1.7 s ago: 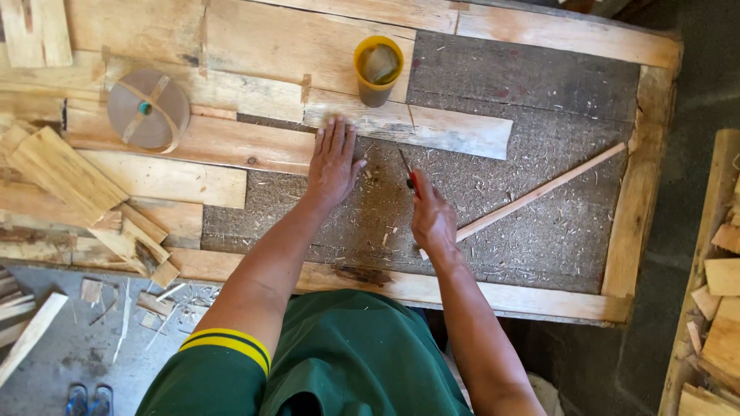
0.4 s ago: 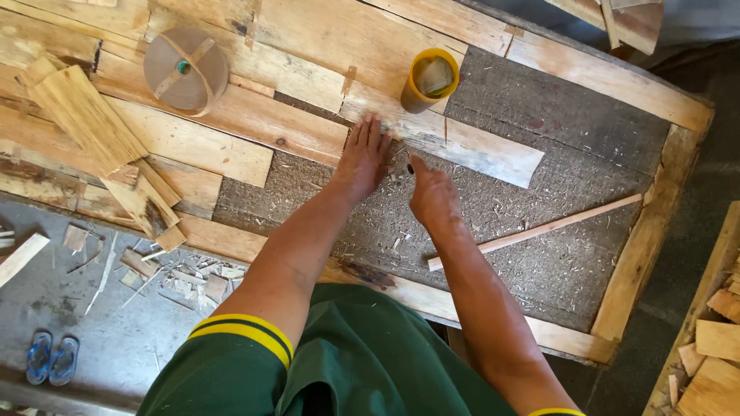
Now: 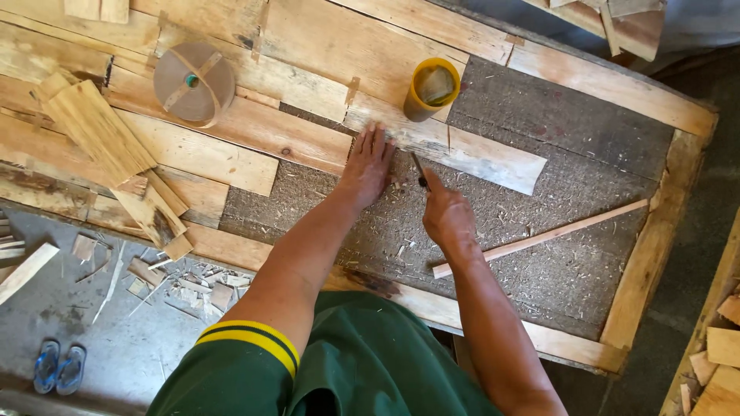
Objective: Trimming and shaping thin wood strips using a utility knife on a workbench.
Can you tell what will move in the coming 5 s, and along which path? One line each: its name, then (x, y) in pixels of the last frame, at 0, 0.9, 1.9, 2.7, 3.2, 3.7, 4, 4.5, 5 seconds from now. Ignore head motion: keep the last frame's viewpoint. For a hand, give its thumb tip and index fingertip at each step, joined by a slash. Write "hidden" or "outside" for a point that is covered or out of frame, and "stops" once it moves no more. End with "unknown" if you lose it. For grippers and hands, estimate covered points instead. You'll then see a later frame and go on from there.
red utility knife: (424, 180) (408, 145) (411, 148) (405, 143) (419, 175) (447, 225) (461, 243) (479, 245) (501, 203)
left hand: (391, 170)/(393, 135) (395, 175)/(392, 134) (394, 171)/(391, 132) (394, 173)/(391, 133) (392, 173)/(393, 132) (396, 170)/(394, 128) (420, 179)/(418, 136) (470, 183)/(479, 144) (467, 184)/(472, 145)
right hand: (429, 193)/(426, 170) (418, 166)/(410, 134) (419, 169)/(419, 142) (416, 164)/(409, 130) (429, 190)/(422, 166) (444, 244)/(461, 212) (459, 258)/(480, 232) (475, 259)/(497, 239) (496, 217)/(514, 195)

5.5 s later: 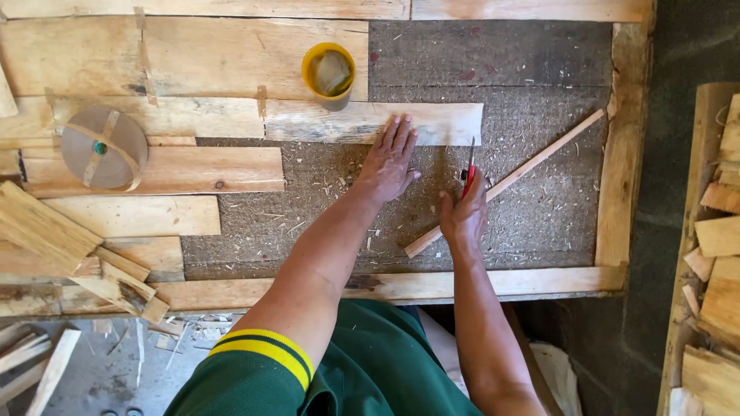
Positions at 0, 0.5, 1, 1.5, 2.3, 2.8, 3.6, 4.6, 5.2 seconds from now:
red utility knife: (469, 176) (465, 196) (459, 197) (463, 176) (443, 141) (449, 144) (469, 162) (451, 137) (449, 137)
left hand: (418, 172)/(417, 129) (416, 176)/(412, 131) (422, 171)/(415, 130) (430, 151)/(423, 150) (431, 156)/(422, 134) (430, 152)/(423, 131) (439, 153)/(426, 142) (429, 150)/(425, 129) (428, 152)/(424, 130)
right hand: (446, 192)/(478, 167) (436, 212)/(473, 189) (430, 214)/(465, 190) (466, 189)/(475, 162) (458, 160)/(446, 130) (461, 158)/(450, 133) (483, 179)/(472, 153) (461, 153)/(454, 126) (460, 152)/(454, 125)

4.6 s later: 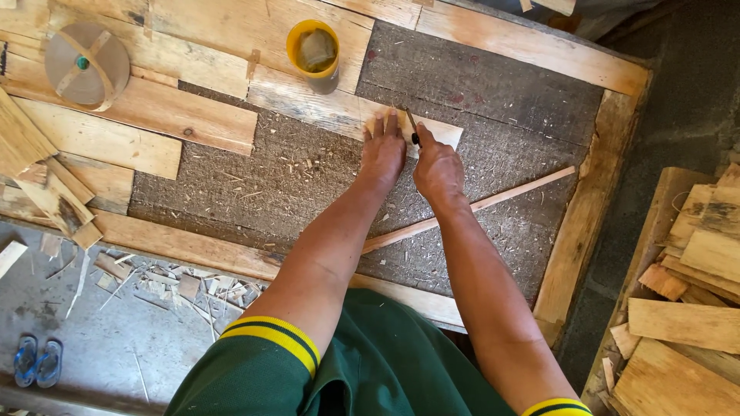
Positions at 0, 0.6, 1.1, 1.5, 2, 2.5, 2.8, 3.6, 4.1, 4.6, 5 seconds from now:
red utility knife: (416, 135) (414, 134) (410, 130) (412, 146) (418, 165) (413, 130) (409, 133) (417, 164) (458, 135) (442, 129) (465, 147)
right hand: (422, 153)/(421, 125) (421, 152)/(421, 124) (417, 154)/(413, 128) (421, 168)/(414, 138) (431, 184)/(424, 157) (420, 150)/(420, 121) (415, 150)/(414, 121) (431, 187)/(429, 156) (444, 149)/(453, 139) (428, 149)/(442, 128) (446, 163)/(458, 147)

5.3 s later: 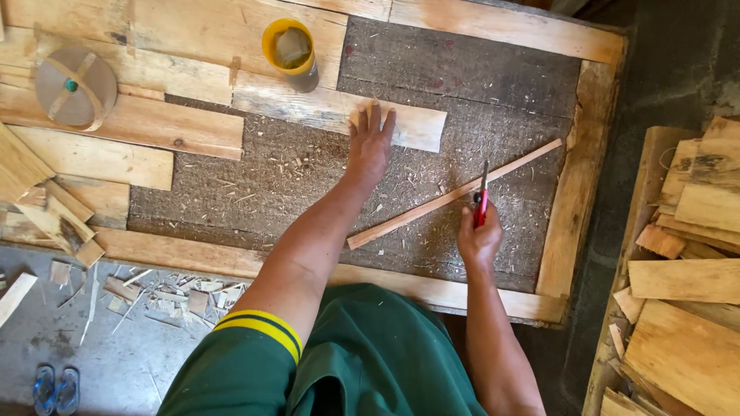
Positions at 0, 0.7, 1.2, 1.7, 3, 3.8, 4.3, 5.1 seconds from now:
red utility knife: (481, 202) (465, 197) (444, 168) (443, 169) (447, 154) (477, 230) (462, 221) (423, 223)
long thin wood strip: (456, 194) (456, 194) (456, 194) (456, 194) (456, 194) (456, 194) (461, 195) (431, 203)
left hand: (381, 142)/(391, 111) (420, 199)/(414, 165) (413, 170)/(431, 147) (415, 171)/(433, 149) (401, 162)/(433, 143) (419, 172)/(433, 150) (349, 242)/(330, 243) (290, 208)/(291, 203)
right hand: (467, 209)/(475, 202) (463, 209)/(479, 187) (446, 191)/(454, 160) (443, 186)/(450, 159) (453, 176)/(456, 151) (466, 237)/(469, 242) (449, 227)/(451, 230) (414, 230)/(422, 234)

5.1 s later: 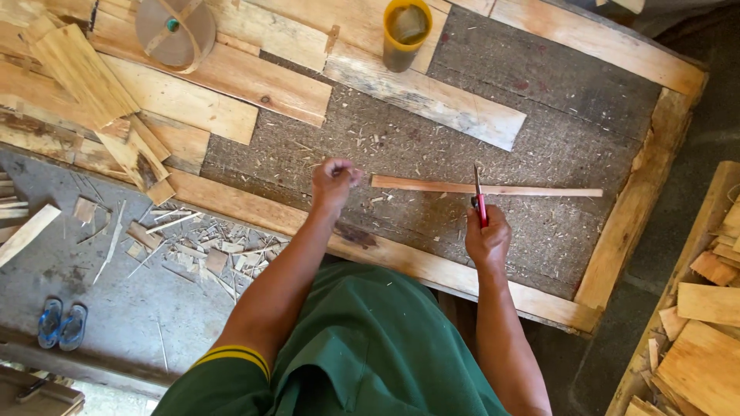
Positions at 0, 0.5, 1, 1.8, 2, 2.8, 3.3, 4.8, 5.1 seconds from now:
red utility knife: (480, 205) (458, 191) (432, 184) (530, 178) (527, 195) (318, 153) (312, 149) (316, 155) (324, 161)
long thin wood strip: (486, 190) (484, 195) (447, 190) (403, 169) (402, 180) (369, 188) (365, 184) stops
left hand: (349, 169)/(351, 164) (379, 188)/(377, 188) (345, 164)/(347, 163) (291, 146)/(291, 144) (292, 144)/(292, 140) (345, 178)/(318, 151) (335, 176)/(317, 153) (344, 174)/(309, 143) (346, 177)/(308, 146)
right hand: (470, 210)/(476, 216) (458, 200)/(460, 183) (433, 193)/(436, 183) (516, 189)/(519, 184) (517, 208)/(521, 216) (349, 171)/(320, 138) (335, 162)/(314, 133) (340, 169)/(320, 145) (343, 176)/(326, 149)

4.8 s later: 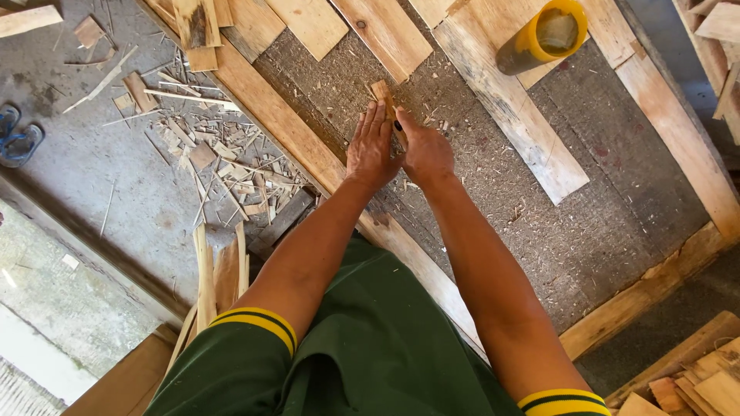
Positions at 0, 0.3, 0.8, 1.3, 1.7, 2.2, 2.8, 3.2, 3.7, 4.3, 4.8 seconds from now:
red utility knife: (398, 122) (404, 134) (415, 154) (421, 165) (429, 182) (440, 201) (457, 226) (518, 266) (533, 273) stops
long thin wood strip: (421, 169) (422, 169) (420, 168) (419, 170) (419, 169) (421, 170) (427, 179) (431, 186) (438, 186) (436, 185) (426, 143)
left hand: (404, 153)/(387, 106) (405, 156)/(385, 108) (406, 156)/(386, 115) (402, 154)/(399, 109) (402, 154)/(398, 109) (403, 152)/(397, 107) (404, 152)/(397, 107) (402, 149)/(403, 98) (373, 110)/(370, 80) (369, 85)/(365, 85) (356, 42)/(353, 44)
right hand: (407, 148)/(400, 114) (410, 156)/(406, 122) (430, 178)/(418, 144) (435, 195)/(423, 158) (443, 204)/(431, 174) (461, 218)/(444, 193) (482, 253)/(462, 216) (528, 282)/(529, 266) (486, 255)/(493, 244) (466, 231)/(472, 224) (468, 205)/(472, 196)

